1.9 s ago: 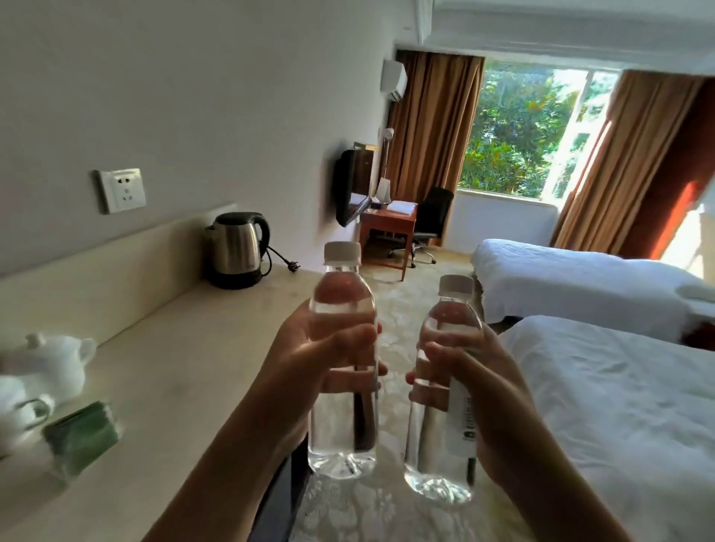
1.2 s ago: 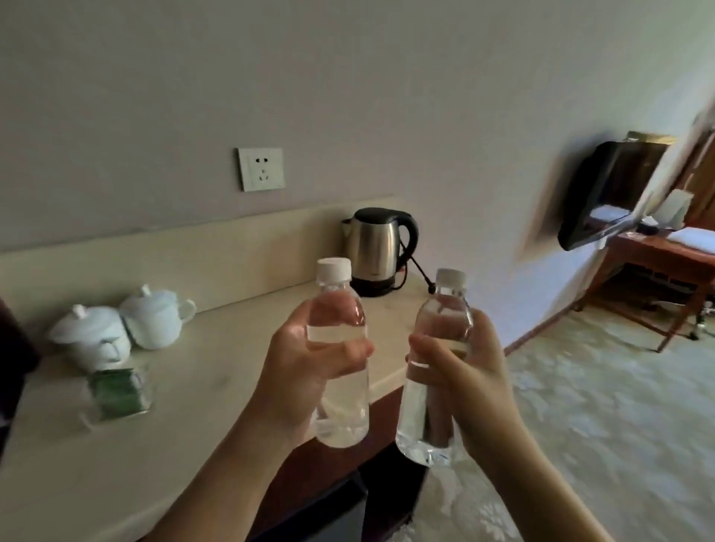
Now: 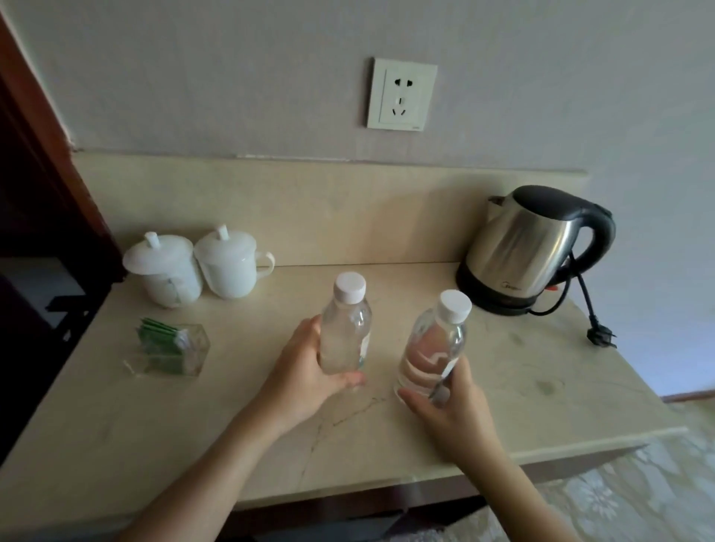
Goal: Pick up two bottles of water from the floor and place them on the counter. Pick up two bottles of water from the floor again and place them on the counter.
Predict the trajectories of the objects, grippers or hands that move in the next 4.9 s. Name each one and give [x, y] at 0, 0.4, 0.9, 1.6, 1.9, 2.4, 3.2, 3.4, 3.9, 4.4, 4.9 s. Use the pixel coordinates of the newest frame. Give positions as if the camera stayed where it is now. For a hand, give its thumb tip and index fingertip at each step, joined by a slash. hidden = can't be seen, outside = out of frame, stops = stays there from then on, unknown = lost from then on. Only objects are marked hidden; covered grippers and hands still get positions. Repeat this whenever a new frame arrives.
clear water bottle with white cap: [345, 330] [349, 287] [354, 255] [357, 236] [356, 234] [354, 231] hidden hidden hidden hidden hidden
clear water bottle with white cap: [433, 349] [409, 291] [399, 258] [394, 236] [393, 235] [387, 234] hidden hidden hidden hidden hidden
left hand: [368, 380]/[346, 323] [355, 329]/[343, 296] [361, 288]/[353, 265] [354, 269]/[345, 241] [354, 267]/[344, 243] [362, 267]/[336, 253] unknown
right hand: [401, 393]/[425, 365] [383, 328]/[408, 298] [377, 294]/[402, 280] [376, 275]/[390, 260] [374, 272]/[391, 256] [375, 280]/[400, 254] unknown

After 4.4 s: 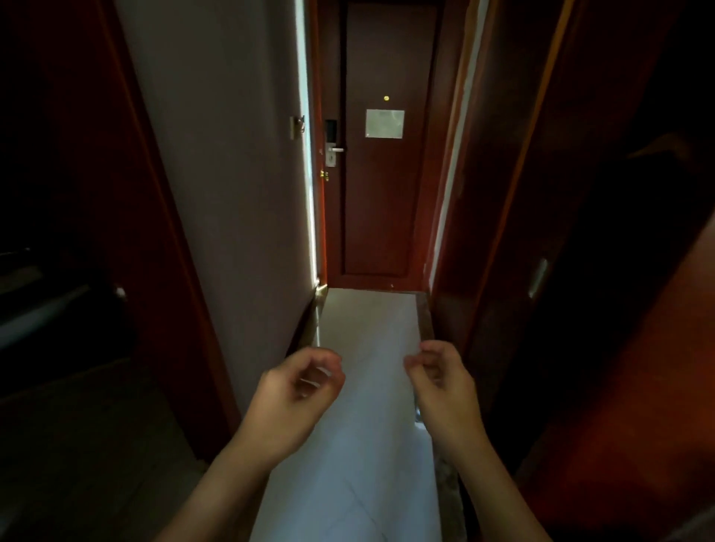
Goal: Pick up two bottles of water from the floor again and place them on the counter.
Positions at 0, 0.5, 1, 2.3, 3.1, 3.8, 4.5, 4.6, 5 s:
clear water bottle with white cap: hidden [431, 409] [431, 409] [431, 409] [422, 402] [441, 354] [479, 230] [477, 220] [464, 209]
clear water bottle with white cap: hidden [438, 398] [438, 398] [438, 398] [423, 407] [448, 360] [488, 245] [487, 235] [442, 222]
left hand: [341, 380]/[342, 368] [345, 252]/[345, 248] [410, 238]/[413, 233] [433, 321]/[437, 321] [417, 397]/[430, 398] [440, 353]/[449, 349] [479, 217]/[486, 215] [479, 203]/[486, 205] [457, 181]/[474, 185]
right hand: [406, 359]/[415, 345] [405, 246]/[414, 239] [442, 239]/[448, 240] [439, 335]/[443, 333] [418, 400]/[427, 409] [443, 351]/[451, 360] [484, 222]/[498, 227] [483, 211]/[494, 215] [444, 192]/[461, 200]

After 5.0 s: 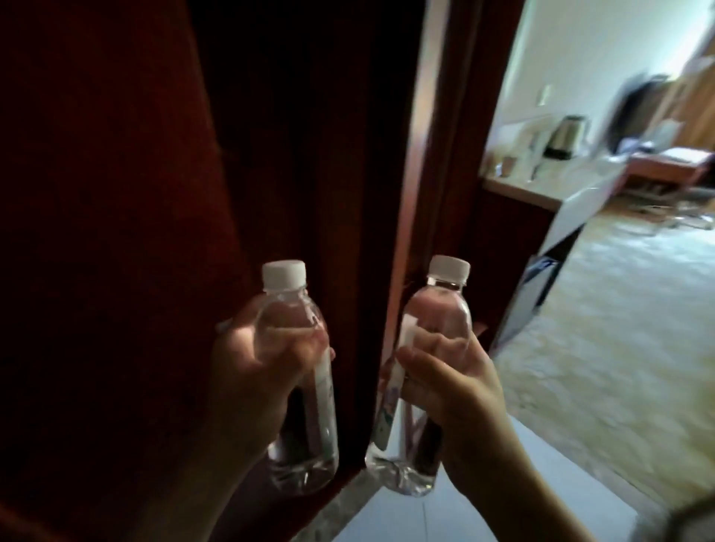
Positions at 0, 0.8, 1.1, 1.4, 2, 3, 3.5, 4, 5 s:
clear water bottle with white cap: [295, 380] [635, 212] [630, 176] [664, 154] [679, 132] [576, 138] [569, 153] [547, 157] [514, 149]
clear water bottle with white cap: [422, 377] outside [695, 174] outside outside [583, 139] [565, 155] [556, 155] [524, 148]
left hand: [321, 341]/[315, 305] [693, 174]/[674, 171] [664, 145]/[660, 145] [695, 122]/[693, 124] [712, 113]/[700, 112] [588, 131]/[583, 126] [576, 150]/[568, 144] [557, 166]/[548, 159] [521, 160]/[513, 154]
right hand: [391, 362]/[402, 312] outside [685, 162]/[693, 147] outside outside [589, 135]/[582, 128] [573, 154]/[567, 148] [562, 159]/[564, 153] [535, 152]/[531, 146]

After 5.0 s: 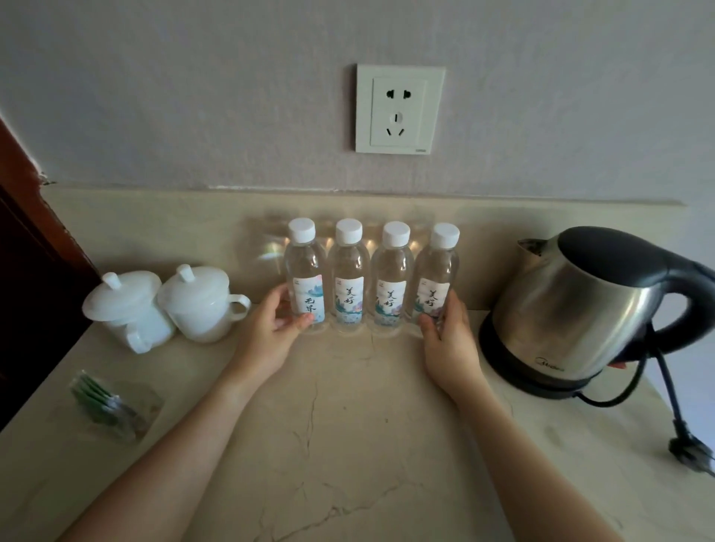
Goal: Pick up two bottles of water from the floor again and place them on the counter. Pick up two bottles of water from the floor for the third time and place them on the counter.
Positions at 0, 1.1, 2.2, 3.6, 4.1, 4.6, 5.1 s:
clear water bottle with white cap: [306, 277] [289, 283] stops
right hand: [424, 316]/[433, 287] outside unknown

